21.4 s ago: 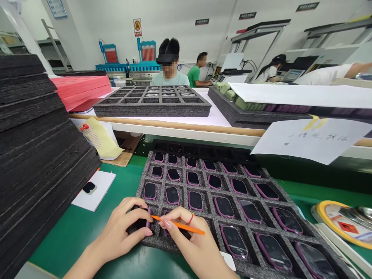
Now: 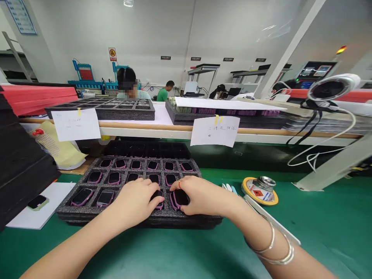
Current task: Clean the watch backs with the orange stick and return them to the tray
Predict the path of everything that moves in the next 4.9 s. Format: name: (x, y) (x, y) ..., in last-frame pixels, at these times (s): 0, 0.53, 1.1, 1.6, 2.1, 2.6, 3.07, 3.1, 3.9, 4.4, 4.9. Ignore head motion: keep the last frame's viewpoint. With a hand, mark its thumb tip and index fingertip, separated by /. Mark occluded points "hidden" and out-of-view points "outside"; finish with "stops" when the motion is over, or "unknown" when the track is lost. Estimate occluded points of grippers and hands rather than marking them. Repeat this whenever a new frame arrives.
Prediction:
stack of four purple watches: (180, 198) (179, 199) (179, 185) (160, 188) (170, 194) (171, 195) (170, 196) (170, 195) (168, 196) stops
left hand: (161, 196)/(160, 194) (163, 205)/(165, 193) (157, 174)/(158, 178) (164, 174)/(166, 179) (163, 176)/(171, 179) (180, 211)/(177, 191) (180, 207)/(176, 189) (180, 204)/(176, 188) (183, 212)/(170, 188) (183, 211)/(171, 189) (183, 204)/(174, 187)
right hand: (183, 207)/(169, 191) (179, 208)/(169, 191) (179, 190)/(171, 170) (162, 198)/(154, 170) (161, 203)/(166, 164) (162, 205)/(168, 163) (160, 205)/(167, 164) (159, 204)/(167, 164) (159, 205)/(168, 162) (159, 207)/(166, 164) (159, 203)/(167, 163)

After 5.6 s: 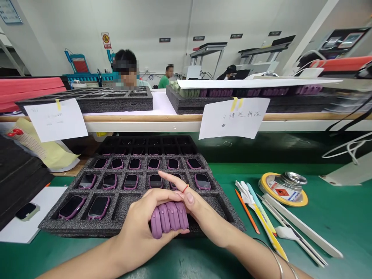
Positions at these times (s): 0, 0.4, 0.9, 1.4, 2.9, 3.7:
stack of four purple watches: (169, 219) (174, 214) (175, 210) (176, 212) (173, 216) (167, 218)
left hand: (185, 228)/(181, 199) (185, 226)/(184, 191) (189, 236)/(187, 201) (191, 240)/(186, 208) (178, 219)/(179, 198) (192, 237)/(179, 199)
right hand: (182, 197)/(158, 173) (161, 243)/(162, 168) (161, 224)/(168, 171) (161, 225)/(164, 183) (160, 229)/(167, 174) (163, 233)/(165, 190)

